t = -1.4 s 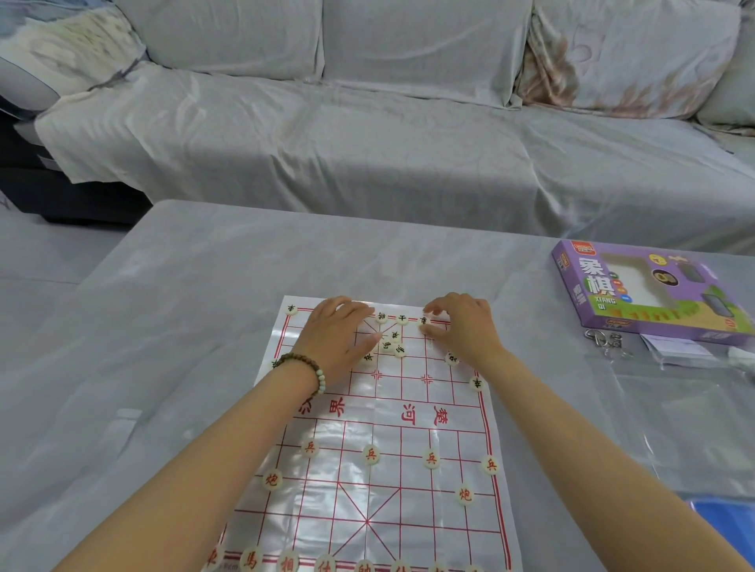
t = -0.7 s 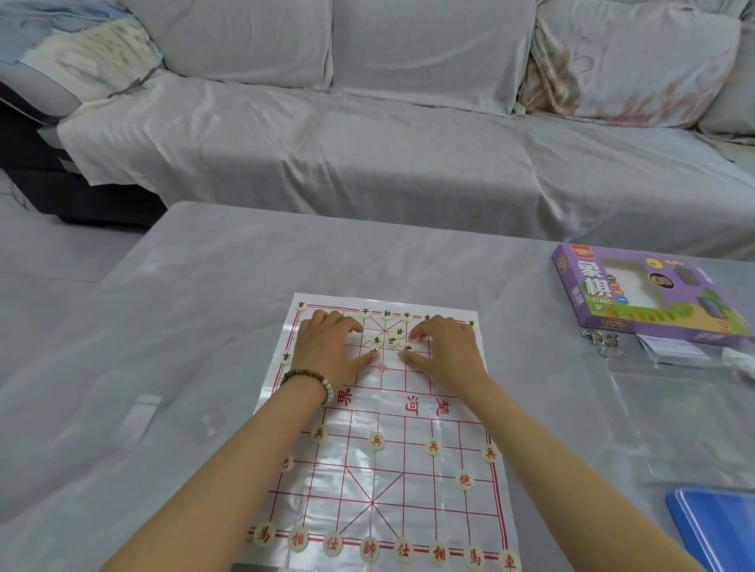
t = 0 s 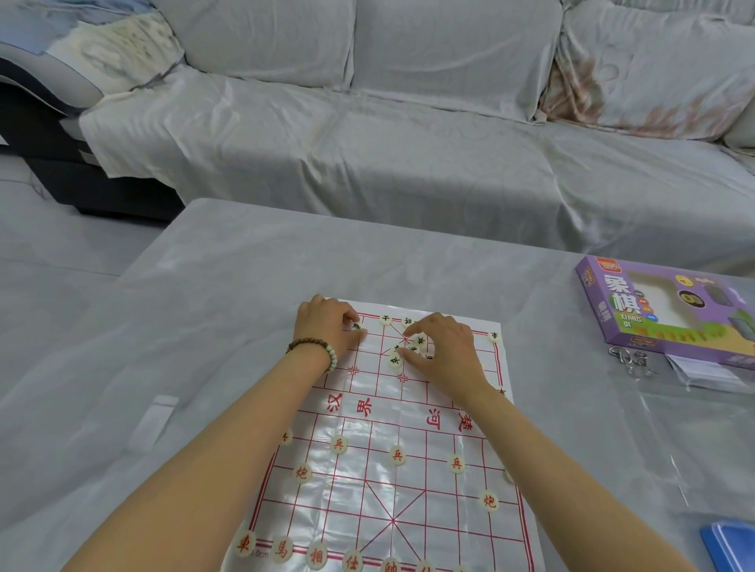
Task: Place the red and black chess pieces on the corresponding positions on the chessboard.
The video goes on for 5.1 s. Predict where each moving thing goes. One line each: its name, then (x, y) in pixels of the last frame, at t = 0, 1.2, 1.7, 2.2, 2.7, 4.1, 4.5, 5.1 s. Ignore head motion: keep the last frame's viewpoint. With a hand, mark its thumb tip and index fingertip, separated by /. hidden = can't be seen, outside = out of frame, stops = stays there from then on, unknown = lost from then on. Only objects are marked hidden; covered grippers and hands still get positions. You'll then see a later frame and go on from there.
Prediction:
black horse chess piece: (420, 342) (426, 368) (480, 324) (473, 331) stops
black horse chess piece: hidden hidden hidden (397, 349) (399, 348) (331, 319) (342, 312) (341, 312)
left hand: (368, 322)/(358, 313) (407, 342)/(400, 328) (417, 335)/(410, 320) (416, 338)/(407, 323) (423, 344)/(411, 331) (344, 317)/(332, 303) (352, 311)/(347, 302) (327, 313)/(313, 289)
right hand: (398, 344)/(404, 330) (421, 370)/(421, 351) (475, 321)/(482, 316) (467, 329)/(472, 321) (456, 334)/(459, 320) (398, 338)/(399, 328) (403, 340)/(404, 330) (385, 355)/(402, 352)

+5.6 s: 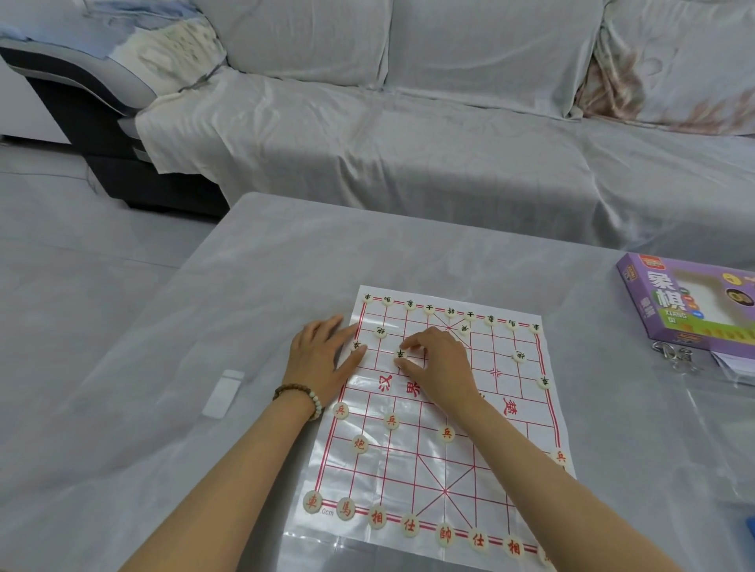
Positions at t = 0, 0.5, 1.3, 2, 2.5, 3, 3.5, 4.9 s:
paper chessboard sheet: (448, 399) (448, 399) (448, 399) (448, 399) (448, 399) (448, 399) (448, 399) (428, 358)
black soldier chess piece: (401, 354) (406, 332) stops
black soldier chess piece: (443, 336) (443, 335) (447, 365) (447, 363) (448, 364) (447, 362) (447, 362) (430, 318)
black soldier chess piece: (465, 329) (465, 329) (465, 329) (465, 329) (465, 333) (491, 374) (494, 371) (474, 326)
left hand: (363, 344)/(355, 320) (369, 349)/(355, 321) (422, 357)/(410, 318) (437, 371)/(422, 331) (455, 365)/(445, 341) (457, 361)/(453, 347) (457, 362)/(450, 347) (417, 363)/(413, 337)
right hand: (394, 353)/(400, 343) (441, 338)/(447, 325) (439, 368)/(444, 356) (441, 366)/(445, 353) (461, 336)/(461, 328) (488, 379)/(485, 365) (493, 372)/(491, 361) (440, 375)/(436, 347)

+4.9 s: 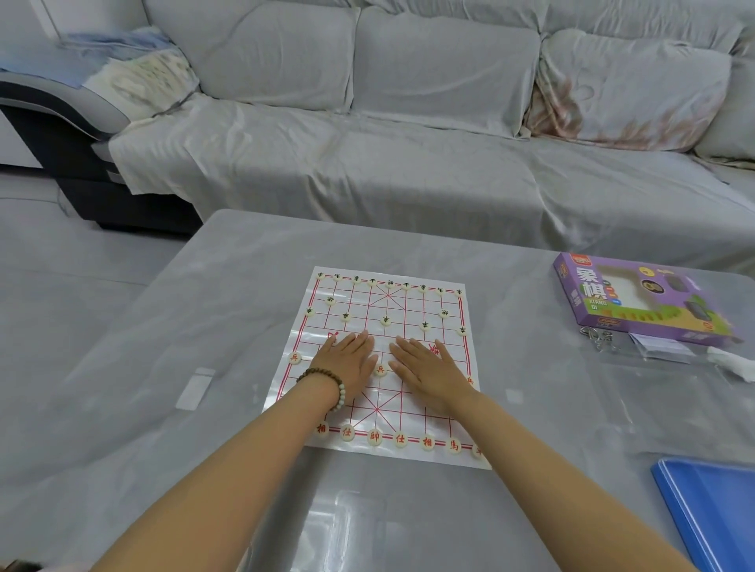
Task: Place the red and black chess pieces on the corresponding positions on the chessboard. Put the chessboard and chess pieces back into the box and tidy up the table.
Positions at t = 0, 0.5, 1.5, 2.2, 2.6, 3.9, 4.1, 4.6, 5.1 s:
blue plastic case: (714, 513) (714, 513) outside (698, 534) (630, 523) (642, 540) (652, 540) (689, 486) outside
clear plastic tray: (670, 403) (670, 403) (670, 403) (670, 403) (670, 403) (670, 403) (670, 403) (670, 403) (629, 457)
left hand: (373, 353)/(372, 332) (371, 338)/(369, 327) (689, 514)/(653, 441) outside/(699, 479) outside/(604, 452) (645, 536)/(583, 461) (655, 527)/(596, 458) (682, 473)/(618, 416) (662, 451)/(632, 409)
right hand: (394, 362)/(391, 339) (408, 352)/(405, 330) (732, 525)/(732, 482) (726, 534)/(736, 503) (717, 498)/(712, 471) outside (703, 569)/(663, 541) (746, 488)/(702, 474) outside

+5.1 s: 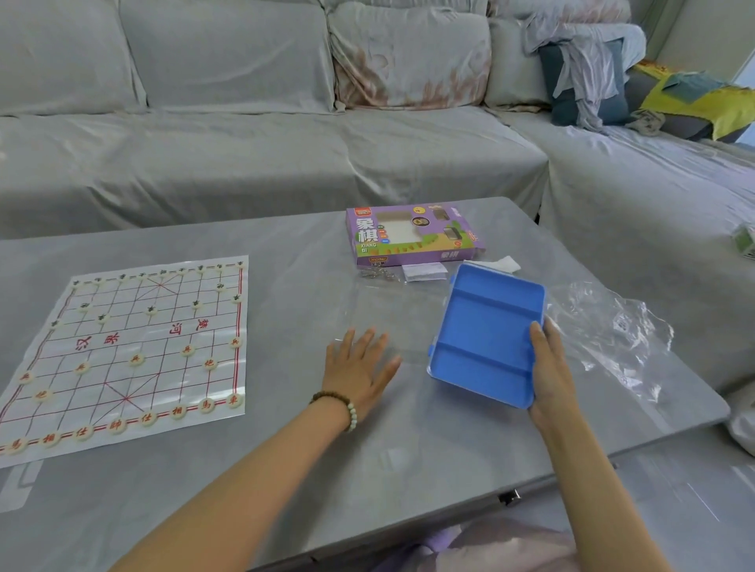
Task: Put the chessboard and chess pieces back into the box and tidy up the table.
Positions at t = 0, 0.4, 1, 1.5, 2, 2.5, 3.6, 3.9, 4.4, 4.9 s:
blue plastic case: (487, 335) (477, 341) (462, 350) (462, 350) (462, 350) (467, 343) (363, 367) (363, 359) stops
clear plastic tray: (395, 372) (369, 415) (373, 382) stops
folded instruction paper: (425, 271) (425, 271) (425, 271) (426, 259) (369, 373) (369, 373) hidden hidden hidden hidden
bunch of metal ring puzzles: (377, 275) (377, 275) (377, 275) (377, 275) (377, 275) (377, 275) (377, 275) (377, 275) (379, 272) (364, 265)
left hand: (395, 357)/(383, 329) (342, 347)/(324, 318) (347, 323)/(334, 299) (347, 321)/(335, 298) (377, 319)/(364, 299) (455, 363)/(432, 331) (349, 376)/(330, 331) (350, 360)/(336, 327) (323, 287)/(322, 289) (312, 290)/(311, 279)
right hand: (535, 321)/(533, 310) (517, 322)/(513, 316) (462, 297)/(468, 290) (439, 258)/(444, 264) (438, 313)/(440, 309) (489, 350)/(499, 341) (378, 384)/(384, 335) (366, 368)/(371, 332) (369, 271)/(387, 269) (349, 265)/(353, 265)

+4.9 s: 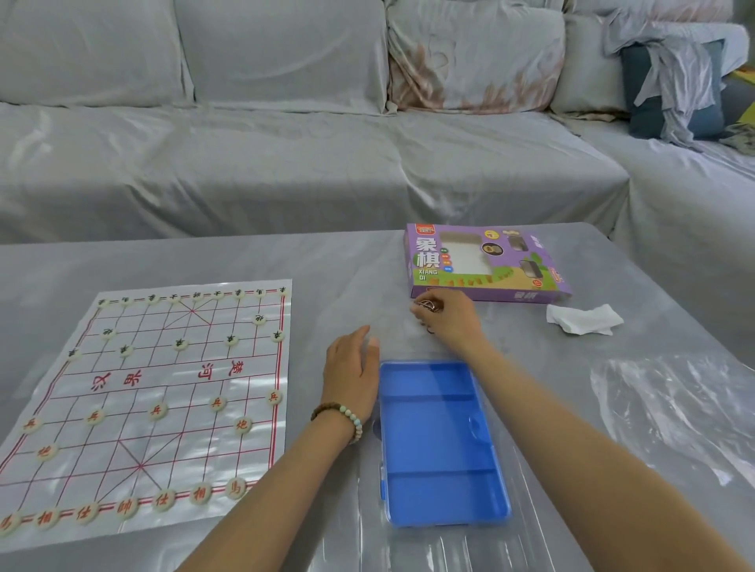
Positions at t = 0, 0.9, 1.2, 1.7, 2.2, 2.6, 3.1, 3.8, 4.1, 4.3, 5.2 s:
blue plastic case: (439, 439) (439, 439) (439, 439) (439, 439) (439, 439) (439, 439) (439, 439) (439, 439) (438, 419) (472, 364) (635, 305)
clear plastic tray: (446, 468) (446, 468) (446, 468) (446, 468) (446, 468) (446, 468) (446, 468) (446, 468) (447, 449) (477, 391) (624, 327)
bunch of metal ring puzzles: (429, 305) (421, 544) outside (424, 559) (416, 559) (416, 559) (416, 559) (416, 559) (421, 539) (451, 471) (581, 355)
small metal wire puzzle: hidden (435, 331) (435, 331) (435, 331) (435, 331) (437, 311) (440, 309) (482, 545) (489, 525) (522, 464) (641, 399)
left hand: (370, 339)/(368, 322) (444, 571)/(450, 508) (420, 540)/(442, 486) (427, 560)/(390, 436) (420, 411)/(387, 369) (424, 416)/(390, 357) (423, 407)/(390, 360) (391, 431)/(343, 402) (398, 428)/(359, 402) (430, 376)/(396, 348) (502, 313)/(491, 291)
right hand: (412, 306)/(415, 305) (532, 453)/(517, 451) (530, 458)/(514, 457) (499, 466)/(487, 465) (470, 361)/(467, 347) (418, 318)/(434, 307) (428, 314)/(431, 314) (525, 471)/(527, 446) (486, 458)/(495, 424) (517, 406)/(537, 359) (668, 354)/(697, 331)

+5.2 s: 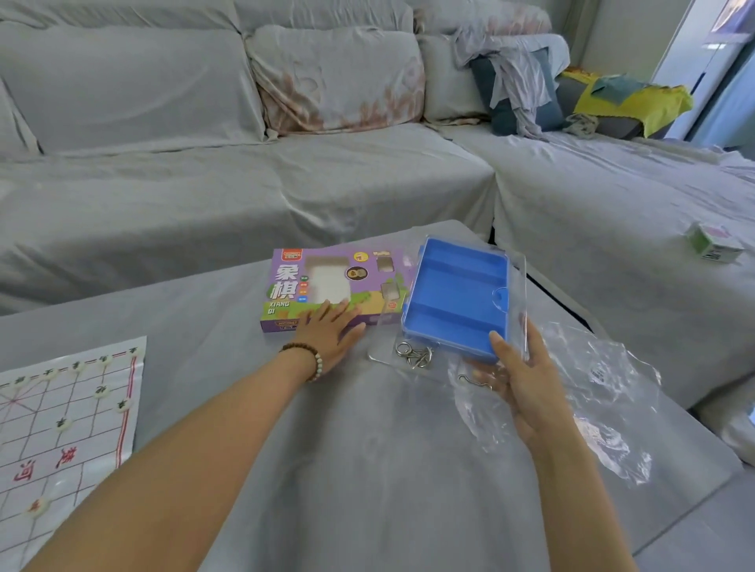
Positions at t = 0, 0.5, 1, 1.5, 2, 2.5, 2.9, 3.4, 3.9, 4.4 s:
blue plastic case: (460, 296) (445, 331) (475, 423) (466, 538) outside (438, 542) (410, 554) (390, 521) (353, 483) (294, 449)
clear plastic tray: (455, 318) (443, 354) (483, 454) outside outside outside outside (403, 556) (370, 511) (309, 482)
purple chess box: (340, 287) (293, 342) (318, 404) (294, 413) (306, 400) (298, 397) (300, 388) (343, 422) (322, 417) (293, 418)
bunch of metal ring puzzles: (413, 355) (406, 412) (452, 568) outside outside outside outside outside outside (284, 566)
small metal wire puzzle: (481, 381) (481, 423) (549, 542) outside outside outside outside outside (432, 527) hidden
left hand: (364, 325)/(358, 304) (319, 402)/(315, 356) (310, 538)/(326, 444) (267, 483)/(272, 485) (270, 435)/(279, 449) (269, 437)/(279, 439) (267, 433)/(280, 429) (304, 468)/(316, 469) (280, 454)/(293, 451) (245, 444)/(261, 456)
right hand: (489, 336)/(514, 308) (483, 372)/(509, 335) (542, 509)/(546, 402) outside/(530, 501) outside/(455, 528) outside/(497, 498) outside/(467, 505) (446, 547)/(448, 490) (437, 569)/(455, 462) (380, 514)/(413, 442)

